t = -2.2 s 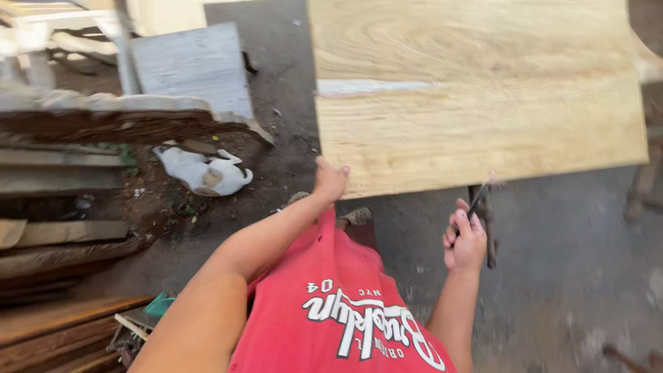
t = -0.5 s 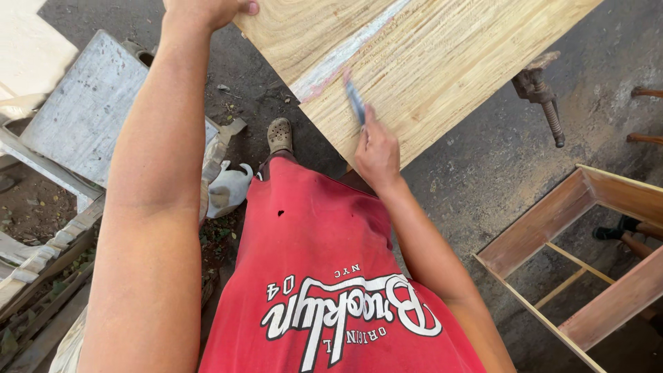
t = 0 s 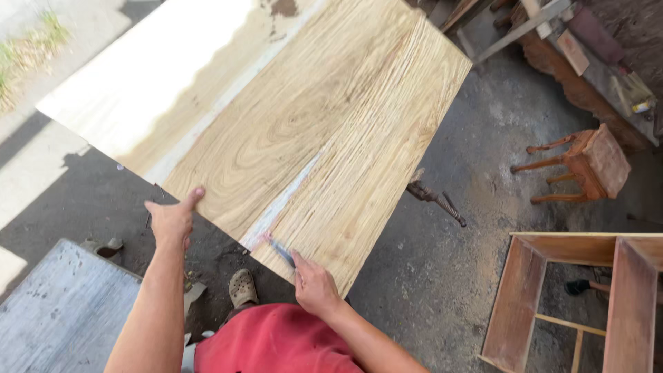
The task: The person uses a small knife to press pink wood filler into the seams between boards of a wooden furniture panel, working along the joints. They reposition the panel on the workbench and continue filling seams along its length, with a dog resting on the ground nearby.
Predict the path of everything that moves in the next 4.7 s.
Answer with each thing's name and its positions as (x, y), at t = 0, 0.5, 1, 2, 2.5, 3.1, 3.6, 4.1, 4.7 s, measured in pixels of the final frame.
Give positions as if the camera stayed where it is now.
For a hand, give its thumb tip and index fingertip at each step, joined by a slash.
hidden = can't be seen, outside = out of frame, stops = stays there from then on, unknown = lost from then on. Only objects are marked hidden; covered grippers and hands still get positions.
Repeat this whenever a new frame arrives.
small metal knife: (283, 253) (307, 232) (302, 230) (291, 252) (290, 259) (279, 256) (289, 232) (313, 194) (311, 192)
left hand: (203, 194)/(143, 209) (207, 186)/(202, 195) (211, 193)/(209, 195) (207, 203)/(212, 206) (204, 202)/(209, 206) (196, 203)/(192, 201) (189, 203)/(177, 202) (182, 205)/(171, 205) (178, 207)/(166, 206)
right hand: (300, 267)/(295, 247) (319, 249)/(314, 231) (315, 249)/(313, 230) (303, 279)/(295, 256) (308, 277)/(301, 254) (306, 267)/(299, 246) (311, 244)/(306, 223) (323, 215)/(320, 200) (323, 210)/(325, 195)

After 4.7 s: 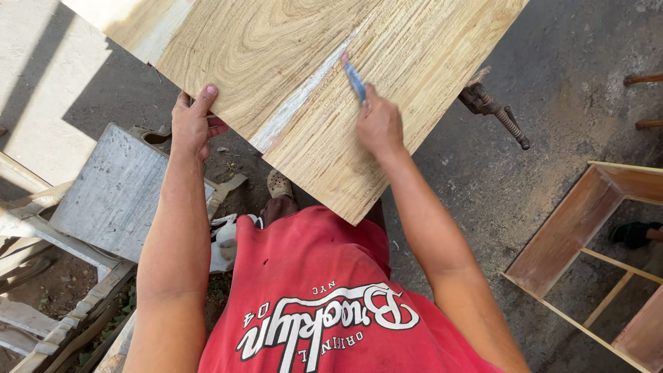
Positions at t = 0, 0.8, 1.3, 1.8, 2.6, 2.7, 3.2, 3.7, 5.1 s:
small metal knife: (355, 81) (359, 150) (376, 156) (414, 106) (421, 73) (424, 63) (429, 6) outside (405, 32)
left hand: (212, 86)/(203, 85) (225, 87)/(152, 63) (299, 78)/(284, 36) (329, 40)/outside (344, 7)/outside (343, 6)/outside (333, 1)/outside (334, 2)/outside outside
right hand: (366, 104)/(371, 87) (369, 171)/(369, 152) (387, 175)/(388, 158) (420, 128)/(425, 110) (424, 95)/(427, 88) (429, 83)/(431, 77) (433, 28)/(436, 18) (442, 25)/outside (414, 58)/(414, 44)

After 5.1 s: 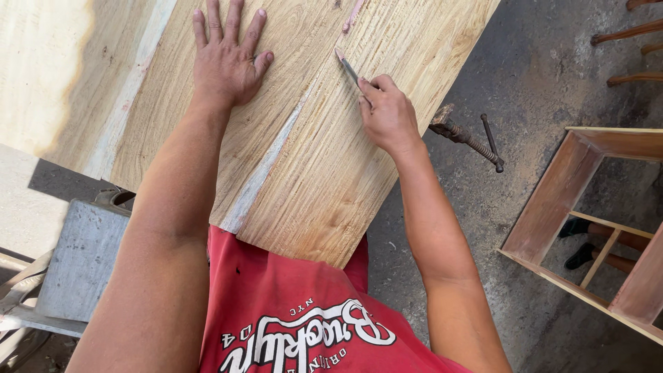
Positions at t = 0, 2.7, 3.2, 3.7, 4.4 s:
small metal knife: (351, 73) (337, 98) (327, 123) (337, 122) (326, 124)
right hand: (365, 98)/(362, 82) (351, 119)/(346, 106) (348, 143)/(344, 131) (356, 131)/(351, 119) (349, 122)/(342, 112)

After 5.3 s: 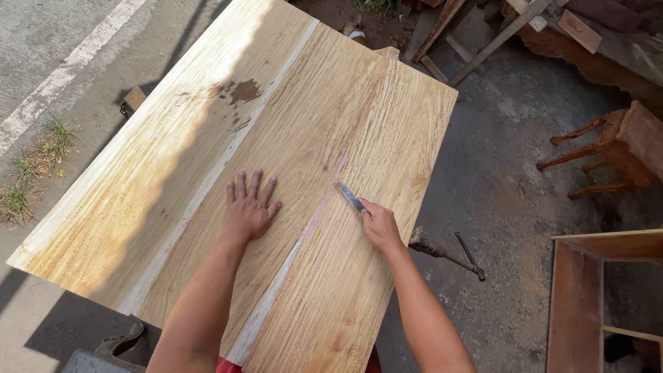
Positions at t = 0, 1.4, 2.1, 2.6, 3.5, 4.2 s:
small metal knife: (351, 198) (366, 177) (342, 231) (332, 245) (365, 182) (356, 188)
right hand: (361, 216)/(355, 202) (377, 188)/(374, 177) (356, 247)/(351, 233) (349, 254)/(343, 237) (378, 191)/(371, 179) (367, 204)/(366, 193)

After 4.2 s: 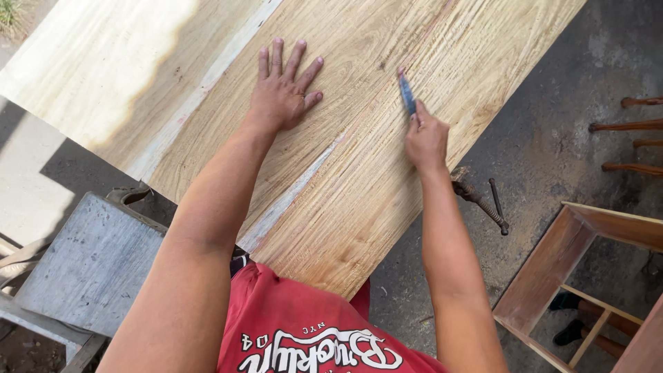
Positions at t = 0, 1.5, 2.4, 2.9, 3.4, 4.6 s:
small metal knife: (407, 96) (407, 309) outside outside outside (614, 271)
left hand: (322, 92)/(320, 58) (371, 264)/(379, 245) unknown
right hand: (413, 120)/(416, 107) (396, 327)/(404, 314) outside outside outside (620, 290)/(621, 279)

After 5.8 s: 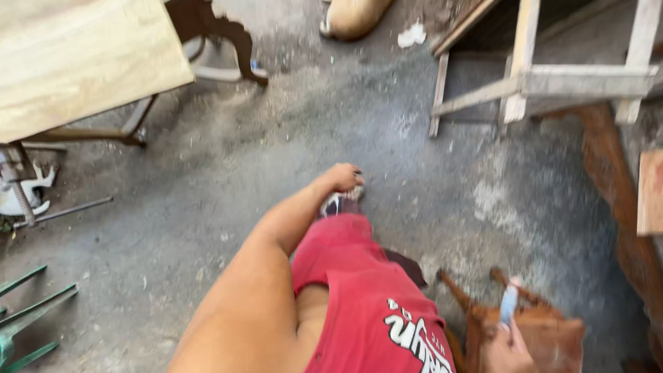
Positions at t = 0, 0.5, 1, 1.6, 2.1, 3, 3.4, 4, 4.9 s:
small metal knife: (509, 305) (632, 233) outside outside outside outside outside outside outside
small wooden board with pink filler: (652, 193) (652, 193) (652, 193) outside outside outside (194, 1) (79, 41) (83, 49)
left hand: (371, 182)/(368, 170) (374, 199)/(360, 202) (428, 231)/(414, 228) (470, 240)/(453, 237) (452, 217)/(445, 212) (269, 147)/(263, 141) (225, 132)/(229, 131) (190, 171)/(198, 177) (146, 42)/(151, 49)
right hand: (509, 314)/(516, 305) (633, 237)/(634, 227) (660, 253)/(660, 259) outside outside outside outside (154, 26)/(158, 25) outside

